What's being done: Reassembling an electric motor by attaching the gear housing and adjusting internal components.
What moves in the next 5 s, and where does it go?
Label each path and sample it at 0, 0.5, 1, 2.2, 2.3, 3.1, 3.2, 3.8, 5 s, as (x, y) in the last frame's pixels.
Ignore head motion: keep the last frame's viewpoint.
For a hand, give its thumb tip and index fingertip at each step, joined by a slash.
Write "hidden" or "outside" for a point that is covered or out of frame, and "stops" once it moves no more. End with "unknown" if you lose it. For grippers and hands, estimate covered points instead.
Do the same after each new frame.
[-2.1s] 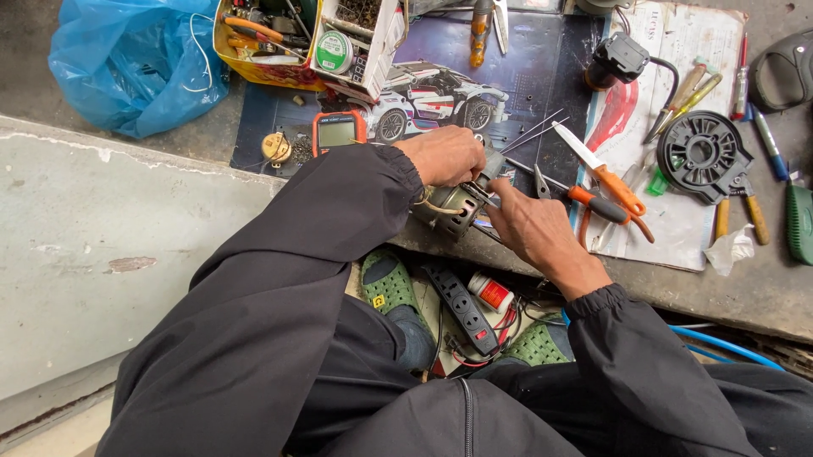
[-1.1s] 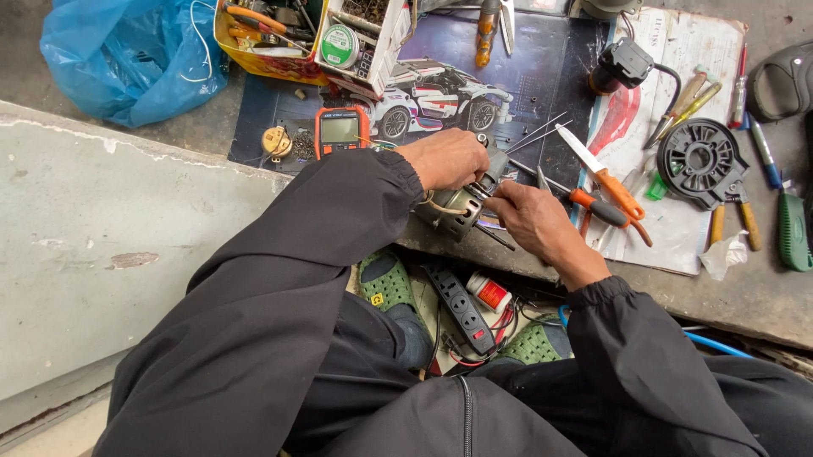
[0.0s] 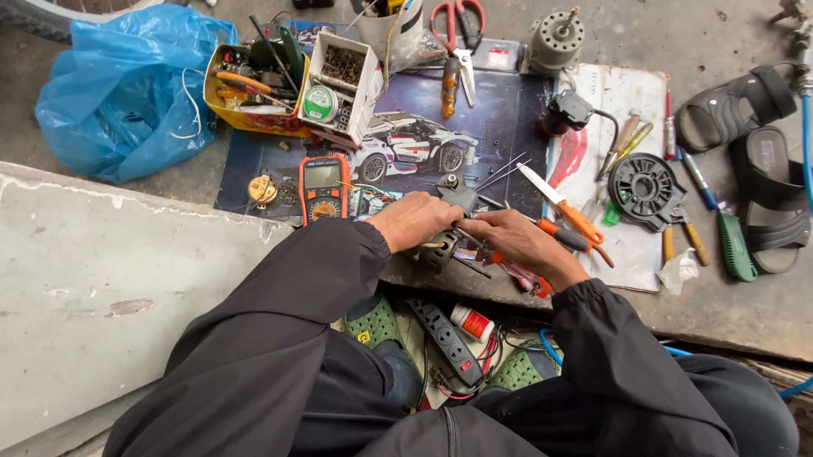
electric motor with gear housing: (445, 226) (445, 225) (458, 216) (452, 220) (454, 227) stops
orange-handled screwdriver: (508, 264) (516, 259) (520, 248) (515, 246) (516, 253) stops
left hand: (443, 221)/(451, 216) (444, 220)/(453, 212) (475, 170)/(487, 153) (450, 192)/(446, 186) (444, 203)/(437, 198) (445, 205)/(436, 214) (444, 204)/(435, 214) (443, 214)/(440, 211) (441, 218)/(443, 212)
right hand: (464, 226)/(467, 245) (553, 300)/(550, 234) (544, 259)/(533, 247) (545, 245)/(568, 230) (547, 251)/(546, 245) (529, 270)/(537, 262) (527, 271)/(534, 263) (546, 259)/(537, 268) (544, 259)/(538, 263)

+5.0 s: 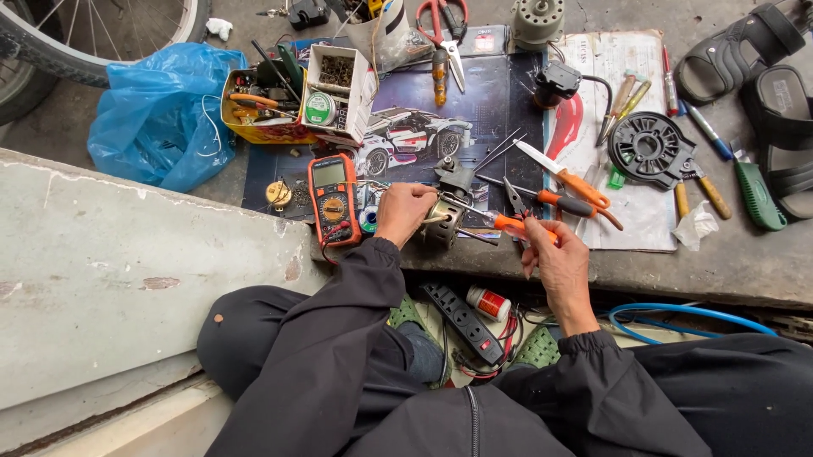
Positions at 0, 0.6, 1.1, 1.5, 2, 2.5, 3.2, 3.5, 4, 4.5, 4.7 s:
left hand: (433, 199)/(436, 194) (433, 197)/(435, 194) (433, 198)/(435, 194) (433, 197)/(435, 194) (436, 201)/(435, 195) (433, 203)/(435, 197) (423, 208)/(430, 208) (424, 210)/(429, 209) (437, 220)/(436, 191) (429, 250)/(437, 195) (431, 247)/(436, 192)
right hand: (530, 220)/(530, 227) (516, 241)/(527, 228) (530, 233)/(534, 236) (527, 227)/(533, 240) (550, 206)/(532, 219) (547, 202)/(526, 213) (530, 232)/(540, 220) (540, 217)/(530, 221) (539, 209)/(534, 248) (538, 215)/(530, 228) (526, 230)/(538, 213)

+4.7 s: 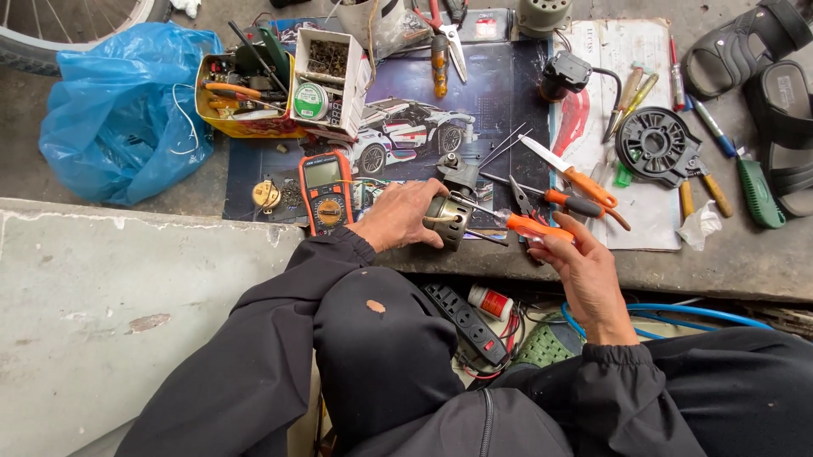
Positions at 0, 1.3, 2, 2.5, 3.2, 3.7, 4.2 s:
orange-handled screwdriver: (521, 225) (525, 220) (509, 229) (486, 215) (481, 211) (485, 211) (475, 215)
right hand: (547, 236)/(556, 215) (572, 197)/(563, 248) (500, 233)/(514, 232) (481, 224)/(489, 218) (480, 220)/(485, 213) (476, 220)/(479, 206) (470, 216)/(474, 221)

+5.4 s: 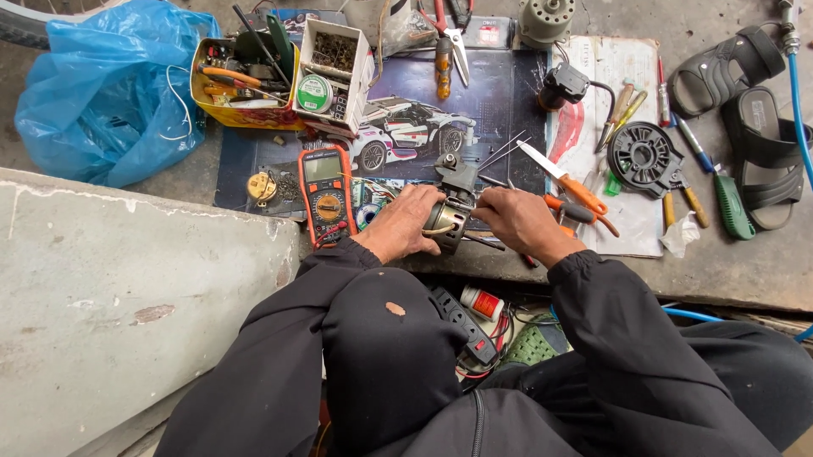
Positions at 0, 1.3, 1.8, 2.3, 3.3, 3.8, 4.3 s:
electric motor with gear housing: (448, 213) (451, 208) (454, 208) (451, 208) (448, 210) (460, 201) (447, 210)
orange-handled screwdriver: hidden (536, 237) (572, 225) (615, 193) stops
thin black cable tie: hidden hidden hidden hidden hidden (482, 216) (482, 239)
left hand: (435, 258)/(443, 199) (437, 258)/(446, 196) (439, 256)/(449, 195) (436, 257)/(444, 197) (437, 254)/(442, 196) (481, 210)/(440, 189) (423, 246)/(432, 199)
right hand: (478, 213)/(482, 215) (477, 213)/(482, 228) (506, 197)/(508, 213) (492, 151)/(494, 143) (490, 153)/(496, 152) (491, 206)/(492, 208) (508, 239)/(504, 231)

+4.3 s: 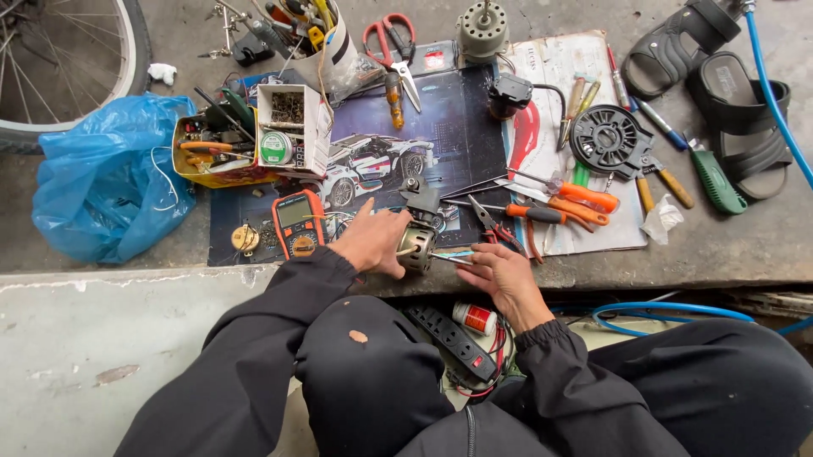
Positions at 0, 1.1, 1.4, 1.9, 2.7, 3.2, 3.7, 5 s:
electric motor with gear housing: (415, 234) (397, 231) (397, 229) (394, 235) (398, 244) (396, 245) (396, 251) (381, 256)
thin black cable tie: (450, 258) (437, 237) (439, 215) (427, 224) (413, 227) (411, 226) (413, 229) (394, 246)
left hand: (395, 271)/(400, 225) (397, 268)/(387, 240) (388, 263)/(385, 238) (352, 217)/(362, 210) (398, 230)/(401, 234) (399, 225)/(406, 238) (397, 233)/(406, 239) (379, 255)/(385, 252)
right hand: (473, 255)/(472, 246) (443, 242)/(441, 230) (445, 220)/(445, 208) (432, 228)/(430, 221) (419, 234)/(416, 214) (417, 233)/(413, 217) (418, 239)/(417, 227) (402, 246)/(399, 233)

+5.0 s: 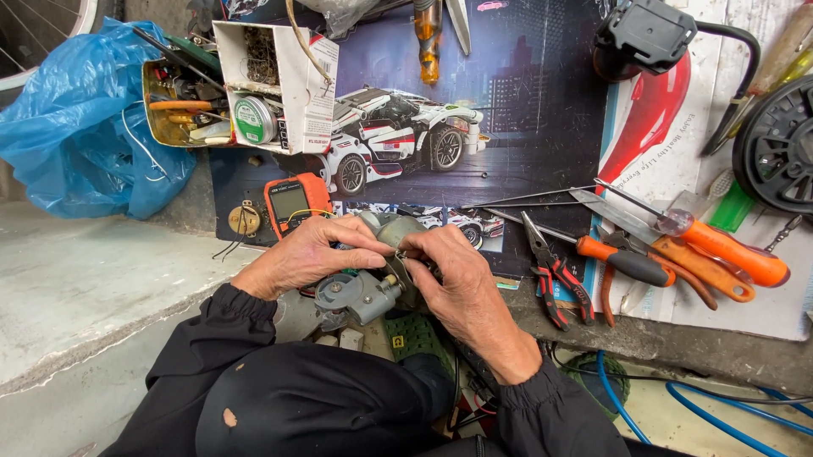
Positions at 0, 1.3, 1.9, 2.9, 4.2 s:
left hand: (380, 262)/(391, 252) (378, 263)/(386, 254) (379, 264)/(386, 254) (381, 264)/(387, 255) outside/(161, 417)

